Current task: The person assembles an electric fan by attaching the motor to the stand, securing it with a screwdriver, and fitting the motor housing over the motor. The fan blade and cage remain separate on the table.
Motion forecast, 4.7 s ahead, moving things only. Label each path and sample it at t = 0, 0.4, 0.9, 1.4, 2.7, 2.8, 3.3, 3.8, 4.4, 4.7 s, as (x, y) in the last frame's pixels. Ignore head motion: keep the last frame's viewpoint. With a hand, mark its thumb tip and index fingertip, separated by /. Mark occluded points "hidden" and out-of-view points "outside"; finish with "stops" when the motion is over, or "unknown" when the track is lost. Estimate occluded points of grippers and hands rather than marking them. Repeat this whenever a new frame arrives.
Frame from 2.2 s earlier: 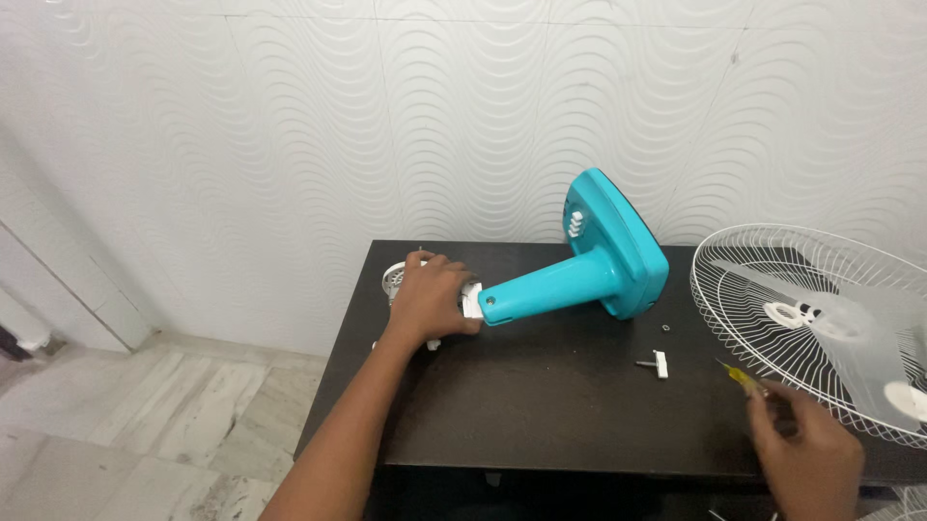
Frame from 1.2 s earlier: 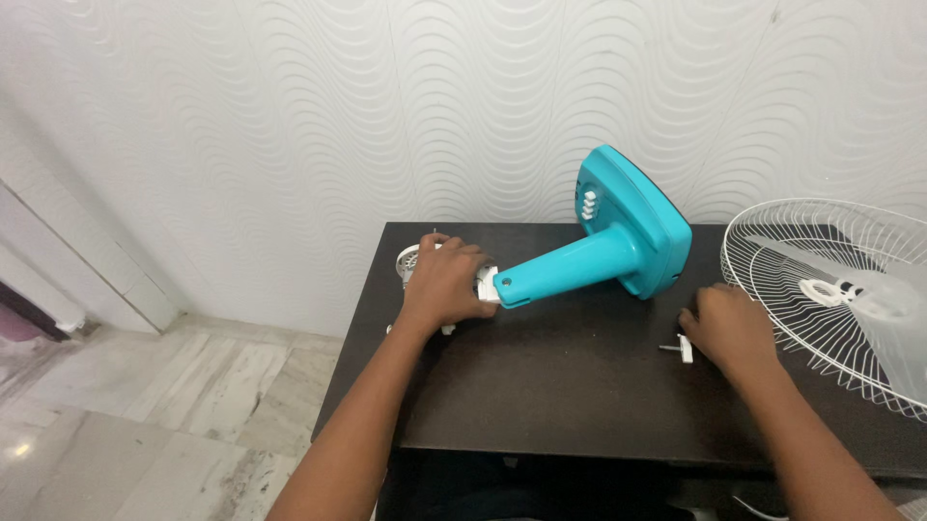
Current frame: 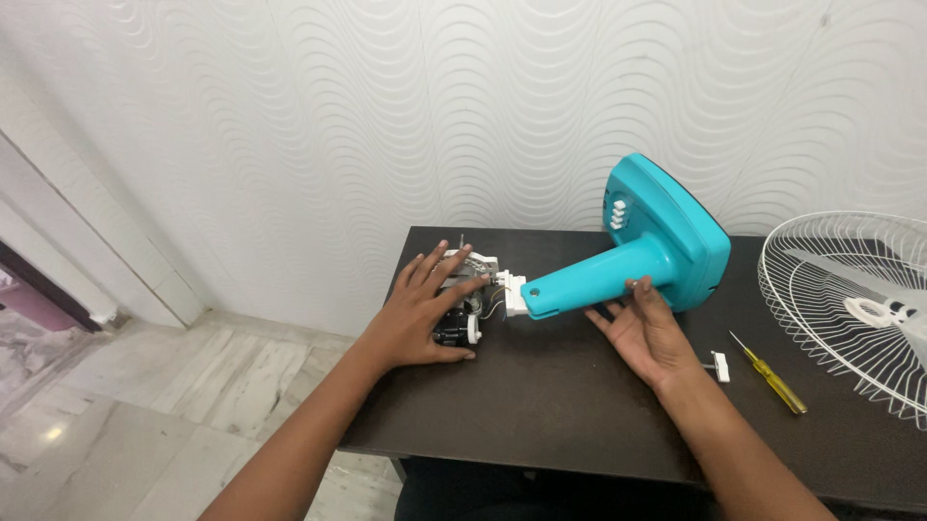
teal fan stand: (642, 262) (647, 268) (650, 275) (650, 275) (658, 226) stops
fan motor: (462, 297) (459, 297) (458, 292) (456, 291) (468, 278) (467, 277) (462, 292) (470, 324) stops
left hand: (471, 361)/(484, 281) (469, 346)/(480, 280) (470, 341)/(476, 273) (471, 340)/(475, 270) (470, 307)/(477, 255) (470, 305)/(477, 252) (504, 252)/(499, 221) (539, 278)/(520, 258) (542, 279)/(530, 260) (545, 277)/(529, 262)
right hand: (641, 280)/(625, 280) (643, 291)/(634, 294) (623, 300)/(622, 309) (603, 315)/(600, 308) (586, 228)/(590, 237) (586, 228)/(588, 237) (588, 229)/(587, 239) (592, 239)/(589, 248) (596, 243)/(591, 254) (598, 299)/(579, 292)

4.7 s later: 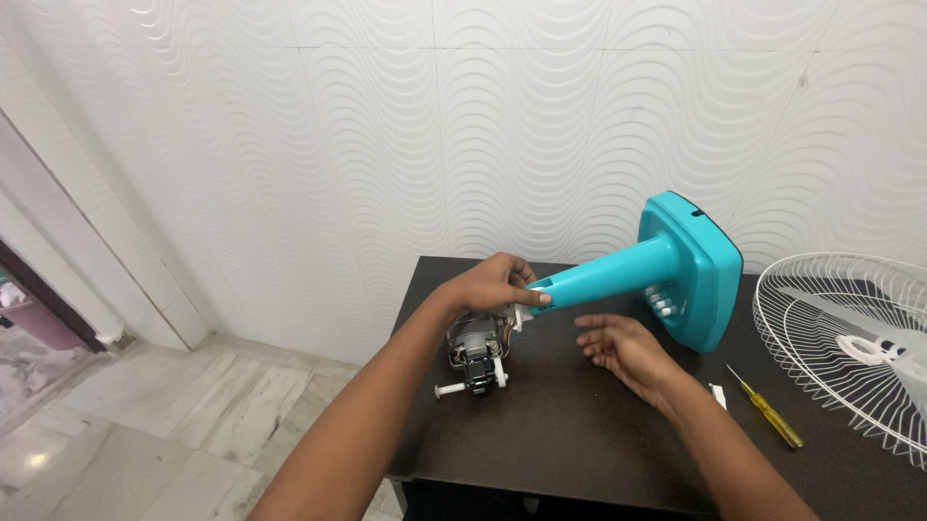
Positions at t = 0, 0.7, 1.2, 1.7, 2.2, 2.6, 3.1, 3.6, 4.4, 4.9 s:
small metal nut: hidden hidden (557, 326) (540, 305) (538, 313) (539, 308) (537, 313) hidden hidden hidden
right hand: (598, 327)/(579, 320) (574, 341)/(575, 335) (561, 333)/(558, 325) (544, 312)/(545, 307) (539, 318)/(545, 307) (540, 316)/(547, 307) (539, 320)/(548, 309) (536, 319)/(551, 318) (539, 326)/(546, 311) (543, 325)/(548, 313)

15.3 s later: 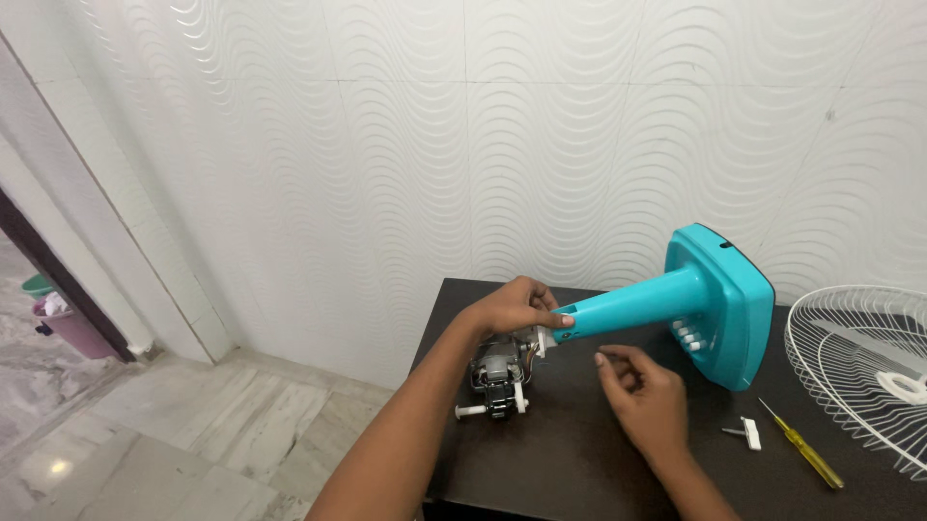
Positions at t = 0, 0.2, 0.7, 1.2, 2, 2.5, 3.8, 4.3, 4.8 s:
teal fan stand: (682, 292) (679, 288) (690, 299) (693, 304) (679, 321) (678, 332) stops
fan motor: (498, 373) (498, 373) (498, 373) (497, 370) (484, 355) (481, 356) (496, 368) stops
yellow screwdriver: (804, 447) (804, 447) (793, 442) (810, 432) (639, 300) (571, 306) stops
left hand: (569, 327)/(552, 314) (568, 326)/(554, 312) (567, 337)/(553, 321) (564, 349)/(551, 322) (580, 378)/(568, 312) (577, 381)/(556, 337) (576, 317)/(576, 304) (574, 320)/(576, 298) (579, 317)/(582, 305)
right hand: (598, 358)/(603, 348) (707, 374)/(717, 367) (794, 462)/(805, 428) (810, 458)/(826, 427) (652, 303)/(675, 276) (581, 305)/(585, 274) (559, 288)/(593, 292) (564, 295)/(589, 291) (576, 297)/(576, 284)

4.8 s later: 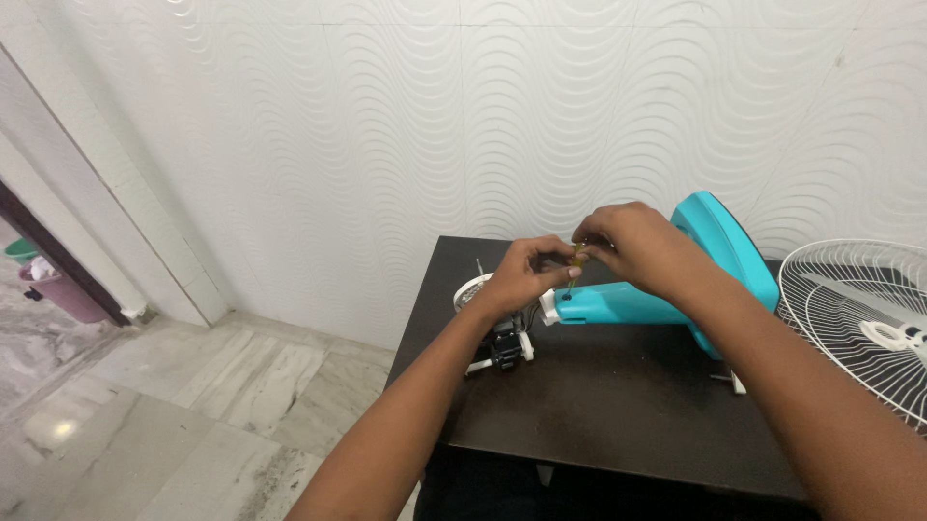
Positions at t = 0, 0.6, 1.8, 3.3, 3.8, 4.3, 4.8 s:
teal fan stand: (690, 287) (690, 287) (690, 287) (690, 287) (688, 280) (695, 283) (700, 243)
fan motor: (497, 326) (497, 326) (497, 326) (497, 326) (490, 313) (490, 307) (493, 330)
yellow screwdriver: (577, 260) (573, 264) (570, 269) (574, 265) (663, 318) (715, 414) (638, 356)
left hand: (580, 274)/(583, 262) (580, 280)/(579, 261) (579, 289)/(582, 261) (580, 286)/(584, 256) (587, 328)/(596, 267) (591, 319)/(589, 270) (583, 280)/(578, 262)
right hand: (578, 253)/(578, 241) (575, 251)/(573, 241) (578, 259)/(593, 249) (566, 251)/(596, 242) (665, 318)/(681, 311) (725, 434)/(733, 412) (655, 370)/(636, 350)

